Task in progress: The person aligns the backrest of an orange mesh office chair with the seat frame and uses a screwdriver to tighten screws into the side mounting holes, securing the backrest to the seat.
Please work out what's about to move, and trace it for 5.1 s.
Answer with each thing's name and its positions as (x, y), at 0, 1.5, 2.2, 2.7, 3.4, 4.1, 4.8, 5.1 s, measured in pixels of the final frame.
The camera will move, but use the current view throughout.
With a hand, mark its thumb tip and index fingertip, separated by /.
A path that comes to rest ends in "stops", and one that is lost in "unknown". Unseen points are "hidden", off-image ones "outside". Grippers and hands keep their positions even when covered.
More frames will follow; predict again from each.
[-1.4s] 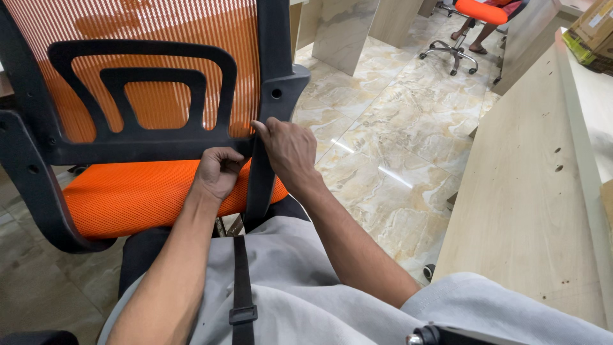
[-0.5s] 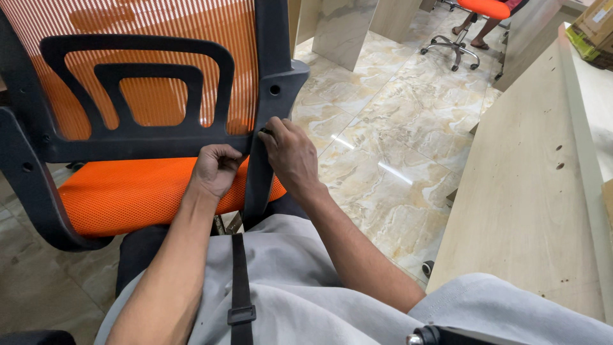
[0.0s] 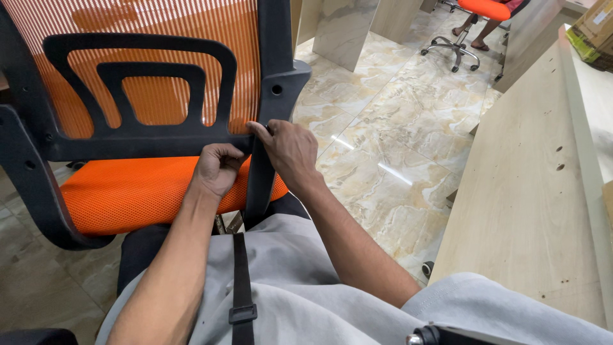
small metal screw: hidden hidden (274, 127) (272, 131) (269, 129) (268, 127) (286, 128) (292, 128)
right hand: (250, 125)/(274, 141) (265, 128)/(268, 126) (282, 127)/(286, 124) (272, 133)/(278, 130) (268, 132)/(275, 130) (267, 130)/(274, 129) (256, 118)/(277, 126) (255, 118)/(274, 117)

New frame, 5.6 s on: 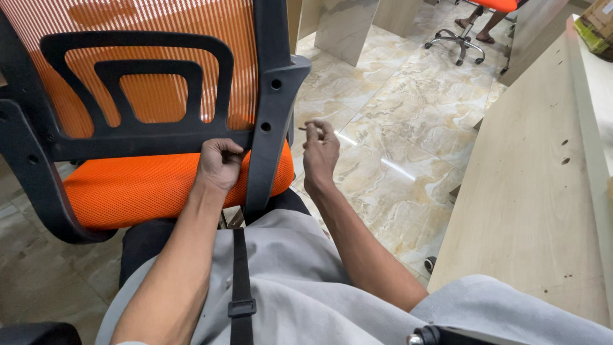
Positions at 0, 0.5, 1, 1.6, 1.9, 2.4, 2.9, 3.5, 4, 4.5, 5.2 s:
orange mesh office chair: (151, 113) (160, 113) (162, 115) (160, 117) (158, 117) (161, 116) (161, 117) (164, 115) (166, 117) stops
right hand: (307, 123)/(302, 124) (286, 129)/(277, 142) (283, 127)/(278, 139) (293, 127)/(281, 136) (288, 135)/(277, 129) (282, 126)/(271, 131) (278, 131)/(271, 133) (280, 129)/(272, 132) (288, 128)/(279, 135) stops

